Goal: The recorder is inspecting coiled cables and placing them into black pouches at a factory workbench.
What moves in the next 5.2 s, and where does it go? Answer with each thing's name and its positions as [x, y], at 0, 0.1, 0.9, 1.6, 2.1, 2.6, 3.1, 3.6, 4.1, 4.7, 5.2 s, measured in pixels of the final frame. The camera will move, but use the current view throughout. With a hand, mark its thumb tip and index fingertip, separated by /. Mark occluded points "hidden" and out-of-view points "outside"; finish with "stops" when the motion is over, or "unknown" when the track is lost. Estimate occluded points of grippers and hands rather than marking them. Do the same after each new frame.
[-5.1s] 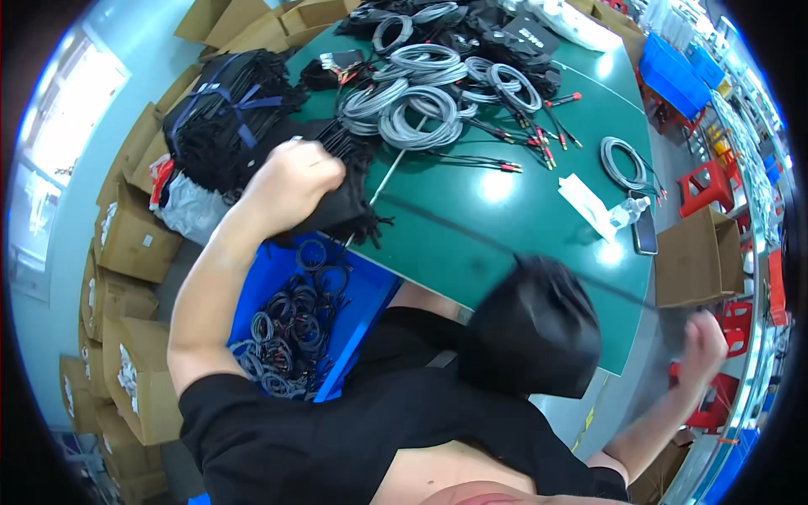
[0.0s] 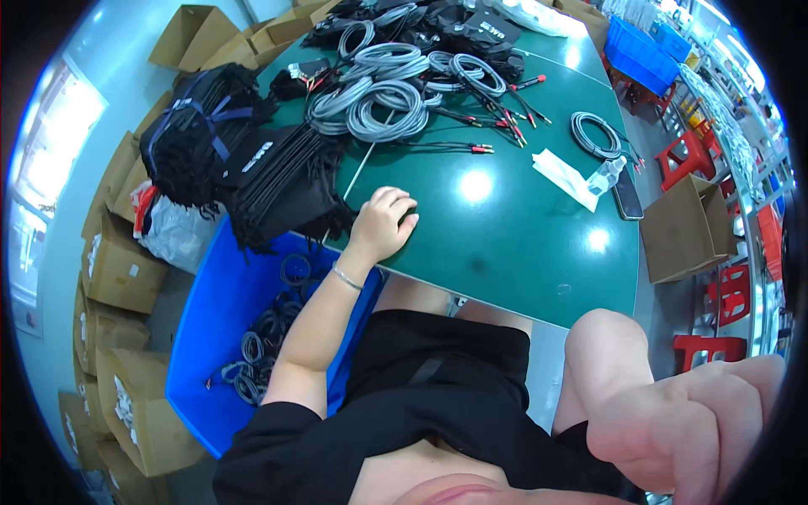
coiled grey braided cable: [386, 110] [386, 110] [386, 110] [386, 110] [386, 110] [386, 110] [390, 112] [386, 67] [462, 273] [463, 287] [491, 296]
left hand: [414, 218]/[412, 206] [414, 221]/[412, 209] [412, 207]/[412, 197] [411, 206]/[409, 202] [415, 204]/[414, 201] [411, 207]/[410, 201] [370, 137]/[374, 121] [399, 74]/[390, 72] [462, 316]/[465, 293] [459, 194]/[461, 194] [512, 204]/[515, 207]

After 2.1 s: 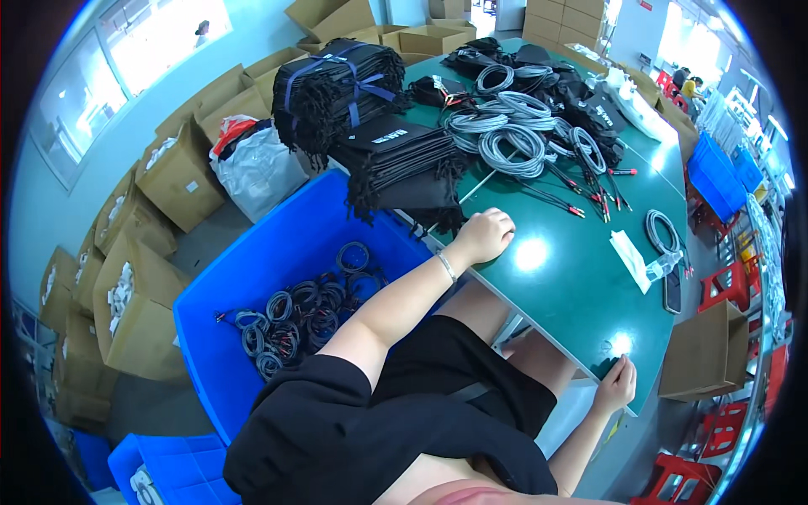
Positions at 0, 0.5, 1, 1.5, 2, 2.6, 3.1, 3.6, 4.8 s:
coiled grey braided cable: [511, 149] [511, 149] [514, 152] [535, 113] [538, 302] [534, 315] [553, 331] [567, 317] [561, 304]
left hand: [513, 234]/[512, 232] [509, 235]/[510, 230] [493, 165]/[500, 153] [548, 123]/[539, 119] [525, 338]/[535, 319] [558, 236]/[558, 238] [591, 262]/[591, 266] [589, 277]/[604, 276] [590, 264]/[602, 263]
right hand: [625, 359]/[625, 358] [623, 360]/[622, 359] [620, 367]/[620, 366] [617, 369]/[616, 367] [590, 296]/[581, 287] [609, 268]/[603, 269] [599, 278]/[594, 283] [598, 291]/[600, 280] [603, 284]/[611, 272]

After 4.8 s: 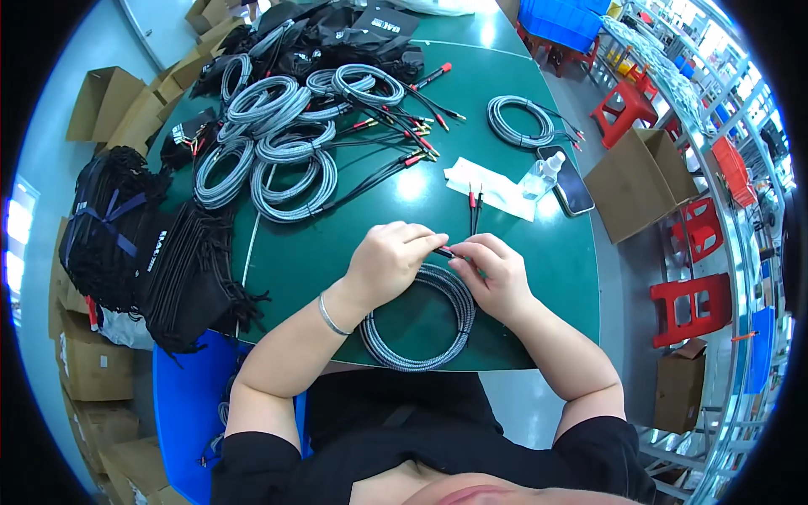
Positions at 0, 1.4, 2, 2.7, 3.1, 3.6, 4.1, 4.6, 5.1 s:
coiled grey braided cable: [418, 317] [416, 344] [417, 344] [341, 230] [329, 239] [314, 240] [317, 242] stops
left hand: [426, 246]/[442, 236] [442, 269]/[439, 270] [438, 278]/[436, 259] [400, 240]/[407, 212] [403, 280]/[403, 274] [432, 281]/[430, 273] [438, 288]/[435, 281] [430, 280]/[424, 270] [443, 293]/[441, 280]
right hand: [459, 261]/[459, 242] [451, 267]/[455, 256] [456, 264]/[463, 260] [445, 296]/[444, 277] [465, 290]/[464, 277] [447, 281]/[443, 268] [455, 281]/[459, 274] [448, 288]/[448, 276] [454, 284]/[456, 280]

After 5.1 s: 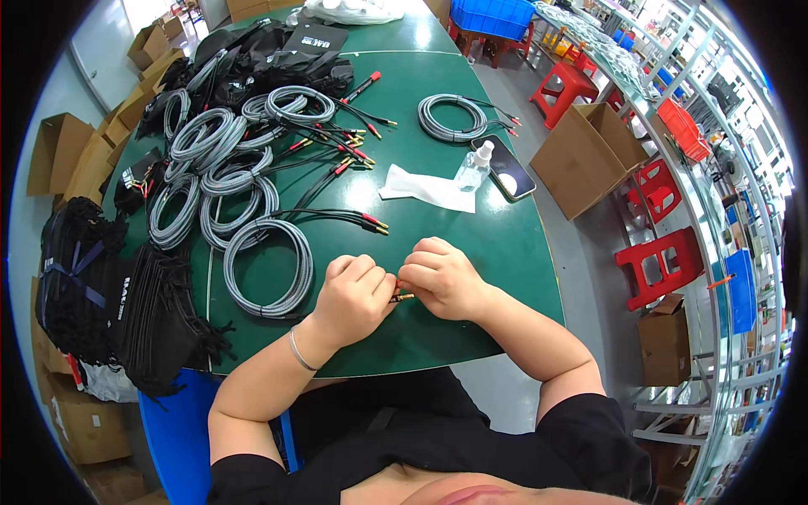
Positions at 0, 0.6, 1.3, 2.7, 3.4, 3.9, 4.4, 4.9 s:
coiled grey braided cable: [268, 268] [307, 249] [332, 255] [379, 289] [390, 286] [393, 289] [396, 293] [402, 284]
left hand: [396, 294]/[392, 282] [298, 226]/[277, 194] [304, 215]/[297, 203] [346, 250]/[352, 223] [364, 277]/[364, 275] [369, 262]/[364, 257] [370, 267]/[362, 265] [299, 351]/[296, 332]
right hand: [405, 284]/[406, 279] [433, 214]/[415, 212] [388, 267]/[395, 217] [396, 273]/[392, 236] [408, 280]/[387, 241] [409, 285]/[403, 280] [412, 277]/[413, 274] [428, 265]/[429, 267]

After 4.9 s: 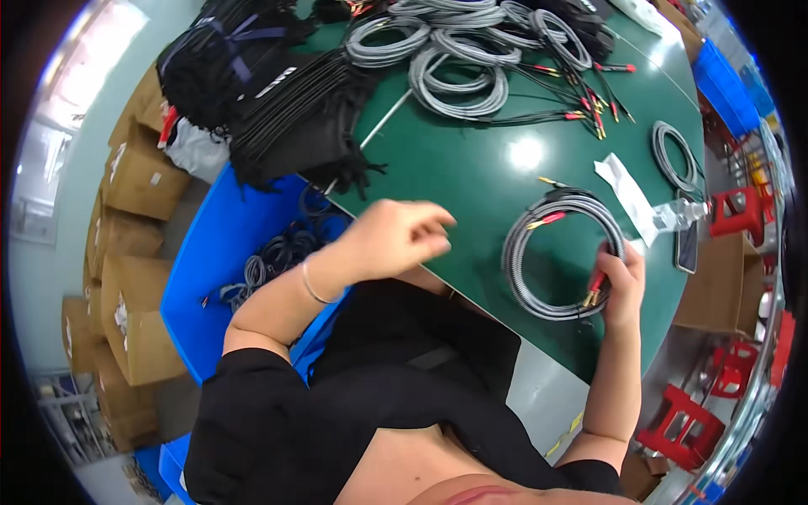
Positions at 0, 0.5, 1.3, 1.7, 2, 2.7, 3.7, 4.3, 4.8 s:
coiled grey braided cable: [563, 255] [556, 257] [558, 257] [546, 273] [540, 294] [540, 288] [536, 281] [561, 252] [547, 262]
black ELAC drawstring pouch: [273, 83] [278, 77] [454, 158] [464, 161] [483, 169] [483, 169] [533, 160] [579, 163] [567, 205]
left hand: [435, 238]/[443, 219] [277, 94]/[271, 87] [457, 218]/[445, 204] [473, 229]/[465, 213] [504, 240]/[515, 231] [492, 232]/[500, 234] [515, 247]/[515, 240] [544, 226]/[541, 224] [571, 278]/[568, 270]
right hand: [596, 258]/[594, 260] [591, 259]/[591, 259] [601, 256]/[597, 258] [587, 262]/[582, 264] [574, 283]/[573, 279] [581, 283]/[579, 276] [561, 266]/[556, 264] [595, 243]/[590, 238] [592, 235]/[581, 236]

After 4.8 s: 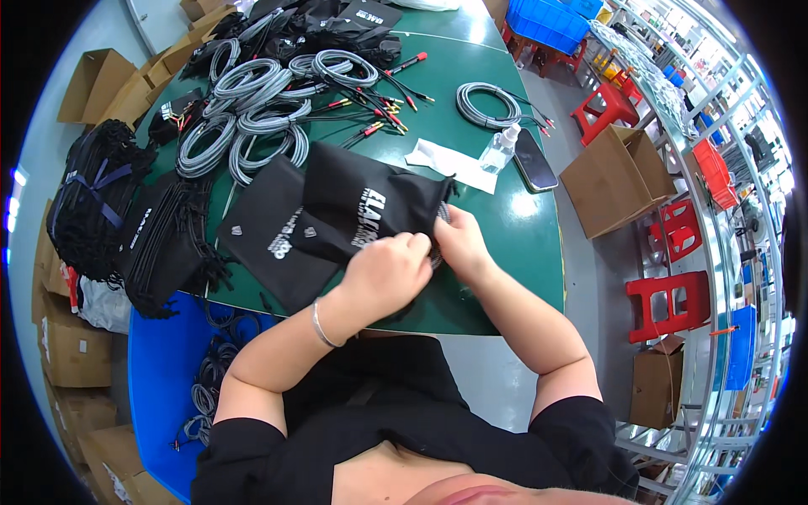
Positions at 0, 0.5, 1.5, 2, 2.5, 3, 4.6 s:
coiled grey braided cable: [401, 259] [371, 248] [375, 250] [370, 232] hidden hidden hidden
black ELAC drawstring pouch: [369, 205] [330, 197] [347, 194] [372, 181] [373, 194] [349, 223] hidden
left hand: [422, 259]/[414, 255] [354, 245]/[350, 243] [341, 260]/[342, 246] [334, 243]/[332, 200] [370, 266]/[365, 198] [373, 289]/[372, 227] unknown
right hand: [426, 213]/[420, 220] [407, 250]/[396, 232] [402, 252]/[398, 239] [394, 242]/[405, 235] [398, 237]/[409, 227] [391, 263]/[395, 260] [475, 141]/[462, 118]

